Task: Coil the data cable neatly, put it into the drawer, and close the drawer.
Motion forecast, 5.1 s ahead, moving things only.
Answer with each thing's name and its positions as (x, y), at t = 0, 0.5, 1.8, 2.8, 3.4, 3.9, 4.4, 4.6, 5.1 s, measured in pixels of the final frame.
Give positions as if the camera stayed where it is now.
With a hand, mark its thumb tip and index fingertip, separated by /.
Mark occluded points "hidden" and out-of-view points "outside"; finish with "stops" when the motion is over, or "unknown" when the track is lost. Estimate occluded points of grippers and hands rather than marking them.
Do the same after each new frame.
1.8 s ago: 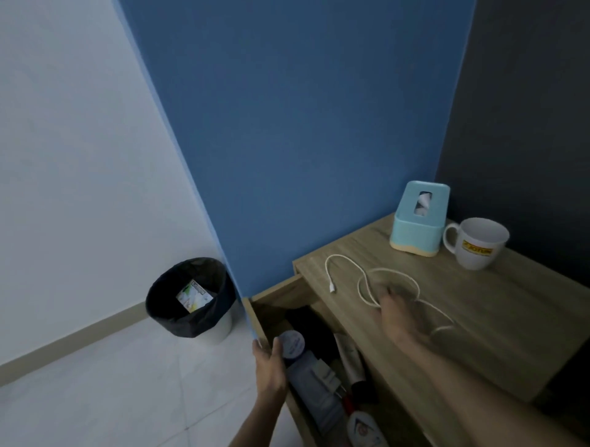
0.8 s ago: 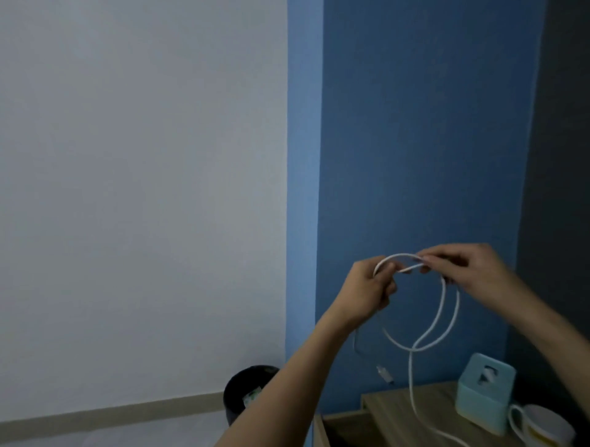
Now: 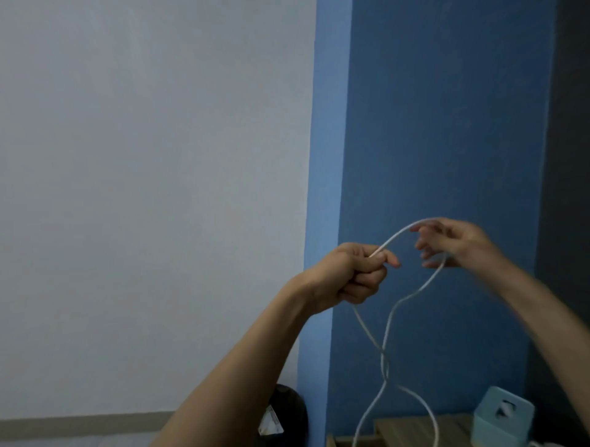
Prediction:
white data cable: (419, 277) (444, 291) (473, 278) (436, 297) (470, 297) (462, 282) (413, 289) (407, 298) (444, 312)
left hand: (385, 260)/(398, 270) (371, 234)/(385, 246) (428, 222)/(465, 222) (379, 216)/(433, 142) (394, 259)/(431, 249) (440, 250)/(447, 245) (407, 251)/(447, 226) (376, 264)/(418, 231) (357, 237)/(388, 249)
right hand: (414, 220)/(409, 229) (440, 234)/(419, 233) (455, 202)/(413, 200) (376, 233)/(366, 245) (411, 235)/(418, 244) (426, 177)/(413, 179) (387, 244)/(398, 250) (375, 262)/(376, 285) (433, 236)/(412, 264)

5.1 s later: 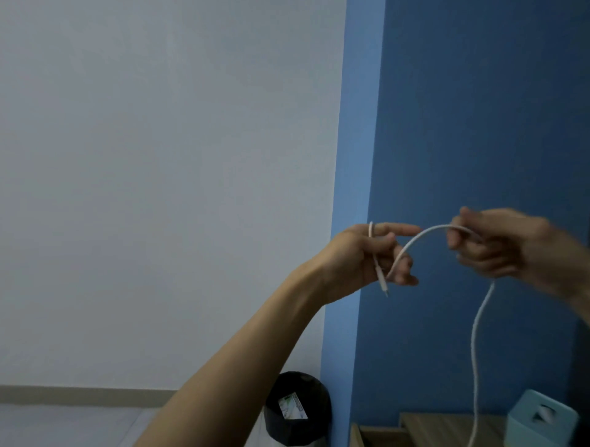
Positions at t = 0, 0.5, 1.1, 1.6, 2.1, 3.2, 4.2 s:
white data cable: (484, 300) (476, 321) (450, 306) (472, 304) (454, 310) (487, 261) (412, 256)
left hand: (391, 225)/(424, 237) (391, 214)/(419, 227) (387, 200)/(437, 237) (427, 250)/(460, 251) (418, 238)/(458, 195) (430, 251)/(451, 289) (413, 243)/(447, 201)
right hand: (477, 220)/(450, 251) (443, 287)/(430, 270) (409, 243)/(404, 258) (423, 204)/(410, 212) (392, 247)/(399, 270) (421, 253)/(449, 244) (395, 246)/(402, 273)

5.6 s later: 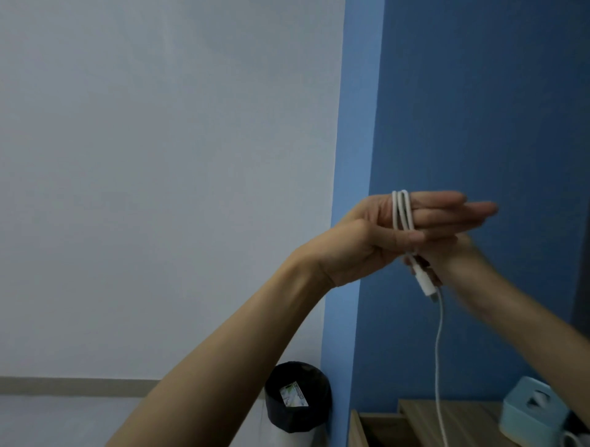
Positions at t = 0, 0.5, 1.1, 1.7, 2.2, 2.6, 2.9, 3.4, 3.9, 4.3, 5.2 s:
white data cable: (408, 240) (386, 238) (420, 242) (389, 242) (412, 255) (384, 226) (368, 236) (413, 261) (404, 244) (395, 253) (414, 237)
left hand: (412, 243)/(447, 205) (390, 251)/(423, 243) (447, 242)/(481, 235) (402, 247)/(429, 252) (425, 263)/(470, 250) (399, 227)/(422, 197) (377, 252)/(403, 238) (424, 271)/(456, 278) (420, 251)/(442, 261) (405, 207)/(431, 269) (402, 260)/(398, 251)
right hand: (383, 239)/(401, 266) (422, 238)/(423, 250) unknown

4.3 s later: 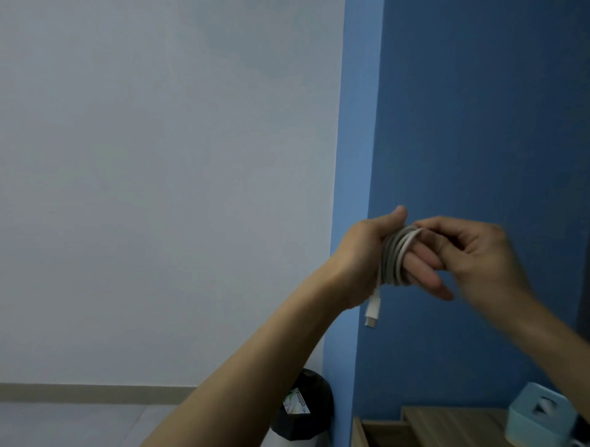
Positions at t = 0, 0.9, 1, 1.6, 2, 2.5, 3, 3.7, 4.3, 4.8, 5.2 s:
white data cable: (396, 256) (415, 240) (411, 240) (394, 255) (389, 257) (396, 249) (388, 260) (390, 261) (398, 268) (391, 263) (393, 269)
left hand: (405, 210)/(433, 272) (403, 263)/(399, 254) (409, 264)/(388, 246) (373, 246)/(374, 247) (378, 254)/(389, 250) (380, 249)/(364, 274) (382, 241)/(384, 254) (382, 244)/(380, 257) (388, 249)/(389, 264) (380, 244)/(386, 260) (383, 248)/(385, 266)
right hand: (414, 229)/(404, 237) (429, 219)/(423, 231) (427, 222)/(419, 230) (408, 246)/(397, 253) (405, 245)/(392, 248) (410, 237)/(403, 241) (407, 246)/(391, 258) (452, 272)/(413, 266) (422, 262)/(412, 255) (424, 276)/(391, 266) (407, 257)/(394, 268)

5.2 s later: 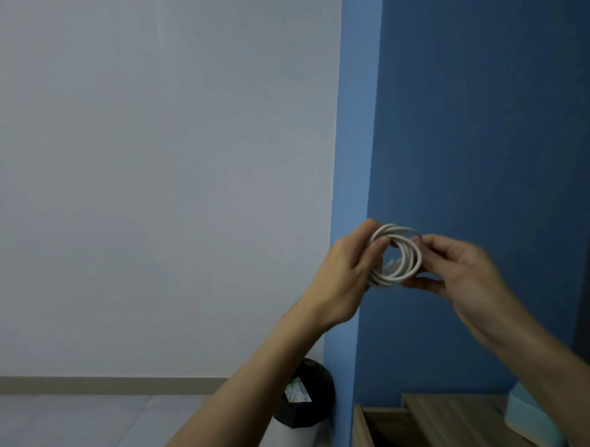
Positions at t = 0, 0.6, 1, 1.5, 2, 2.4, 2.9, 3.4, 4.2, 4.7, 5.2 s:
white data cable: (395, 255) (383, 251) (389, 253) (382, 245) (396, 248) (407, 256) (397, 259) (400, 267) (401, 274) (413, 278) (393, 279)
left hand: (384, 234)/(386, 252) (375, 231)/(375, 251) (380, 236)/(380, 249) (375, 227)/(379, 247) (384, 229)/(383, 245) (397, 242)/(395, 256) (389, 244)/(380, 260) (383, 270)/(378, 279) (382, 268)/(378, 263) (396, 271)/(402, 255) (381, 268)/(373, 269)
right hand: (409, 243)/(395, 254) (419, 243)/(399, 246) (388, 261)/(390, 247) (389, 256)/(388, 241) (434, 226)/(412, 237) (462, 201)/(446, 203) (392, 254)/(383, 244) (407, 253)/(398, 252) (408, 252)/(399, 274) (419, 258)/(405, 271) (416, 261)/(392, 261)

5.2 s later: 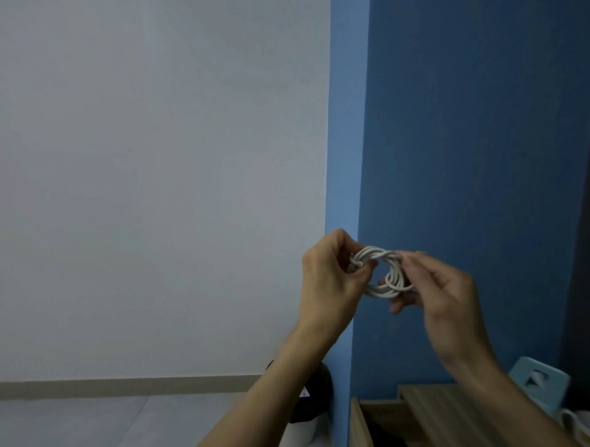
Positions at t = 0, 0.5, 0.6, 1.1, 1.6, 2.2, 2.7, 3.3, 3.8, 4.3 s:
white data cable: (383, 272) (383, 267) (382, 266) (388, 261) (389, 263) (394, 257) (395, 260) (398, 280) (401, 287) (407, 267)
left hand: (370, 262)/(362, 263) (383, 255)/(370, 256) (386, 254)/(372, 256) (383, 257)/(374, 256) (388, 255)/(384, 249) (386, 246)/(394, 249) (378, 237)/(405, 259) (380, 279)/(373, 255) (379, 288)/(376, 265) (389, 275)/(380, 249)
right hand: (405, 254)/(381, 254) (410, 261)/(377, 253) (409, 272)/(376, 257) (402, 260)/(401, 238) (404, 260)/(381, 270) (409, 254)/(399, 277) (418, 265)/(392, 252) (420, 287)/(395, 263) (402, 308)/(380, 282) (406, 262)/(412, 250)

